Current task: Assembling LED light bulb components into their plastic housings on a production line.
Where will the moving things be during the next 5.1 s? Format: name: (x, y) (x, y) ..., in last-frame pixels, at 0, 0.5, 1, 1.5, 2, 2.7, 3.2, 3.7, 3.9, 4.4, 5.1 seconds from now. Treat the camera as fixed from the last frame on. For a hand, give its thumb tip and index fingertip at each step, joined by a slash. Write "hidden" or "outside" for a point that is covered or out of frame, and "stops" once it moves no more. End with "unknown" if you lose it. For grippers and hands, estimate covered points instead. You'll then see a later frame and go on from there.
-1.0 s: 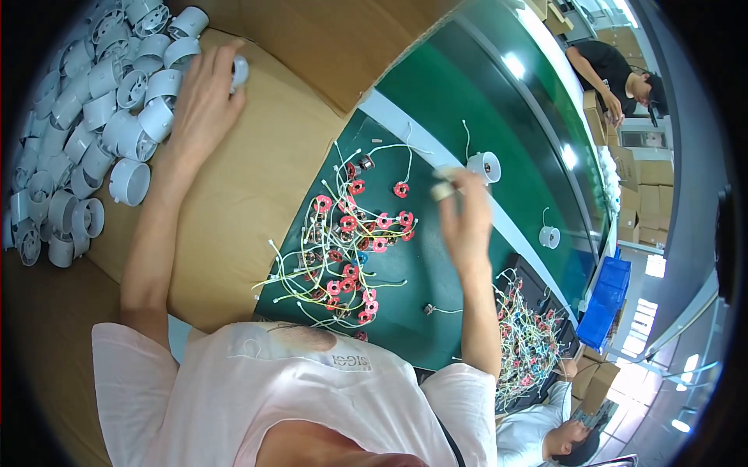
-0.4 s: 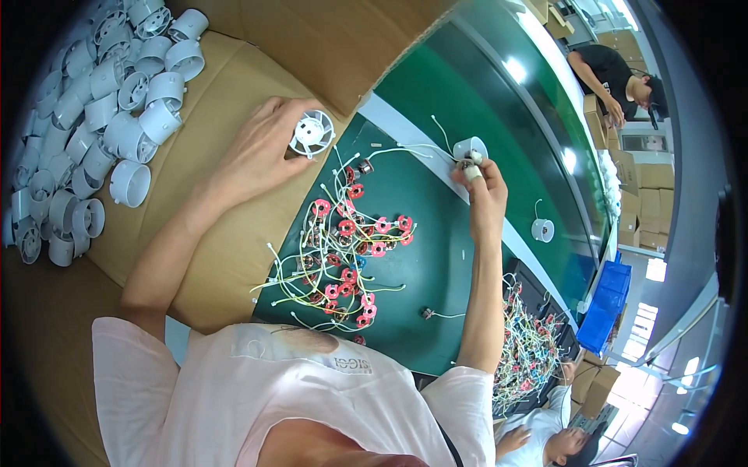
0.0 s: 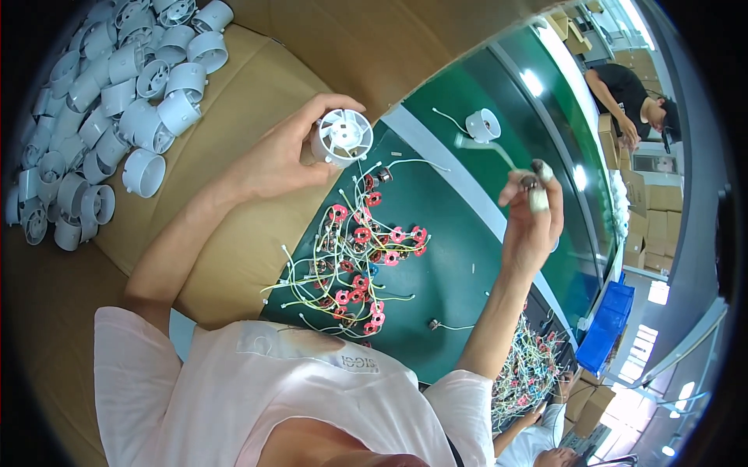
white plastic housing: (342, 137) (379, 158) (387, 163) (373, 168) (371, 172) (363, 168) (384, 171) (407, 183) (402, 177) (393, 180) (515, 169)
small coil component with wires: (531, 183) (483, 220) (501, 196) (457, 178) (407, 206) (398, 194) (432, 179) (403, 190) (398, 184) (383, 180) hidden
left hand: (339, 169)/(361, 113) (363, 186)/(377, 118) (373, 194)/(395, 130) (353, 197)/(389, 142) (356, 190)/(385, 137) (369, 200)/(381, 147) (374, 199)/(391, 142) (390, 206)/(420, 150) (389, 199)/(417, 145) (385, 199)/(408, 149) (223, 62)/(222, 32)
right hand: (535, 191)/(535, 164) (480, 233)/(489, 201) (487, 200)/(510, 181) (452, 180)/(468, 164) (410, 212)/(408, 192) (394, 211)/(383, 178) (434, 189)/(428, 159) (410, 203)/(422, 179) (410, 195)/(415, 170) (397, 196)/(402, 171) (529, 176)/(533, 164)

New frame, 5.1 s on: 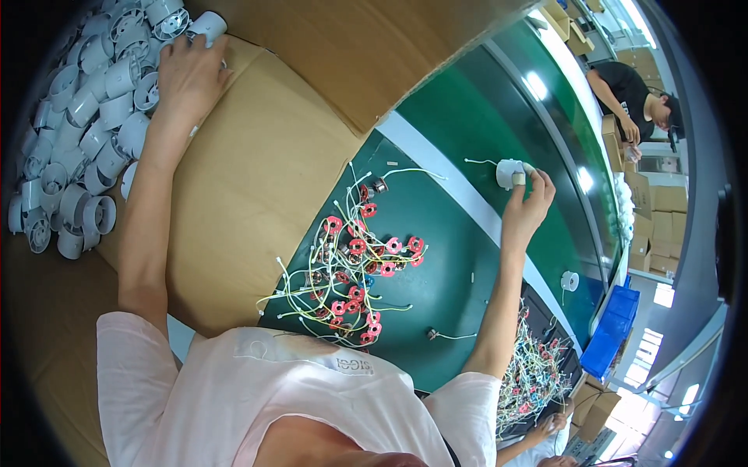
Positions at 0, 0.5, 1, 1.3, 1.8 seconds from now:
white plastic housing: (511, 174) (495, 158) stops
white plastic housing: (199, 62) (313, 142) (333, 191) (306, 189) (314, 194)
small coil component with wires: (380, 186) (402, 184) (459, 246) (447, 216) (415, 203)
left hand: (216, 73)/(214, 43) (305, 167)/(330, 137) (329, 222)/(355, 169) (285, 221)/(340, 160) (302, 237)/(340, 176)
right hand: (526, 180)/(530, 169) (402, 192)/(397, 168) (469, 263)/(443, 210) (484, 234)/(425, 188) (423, 210)/(390, 178)

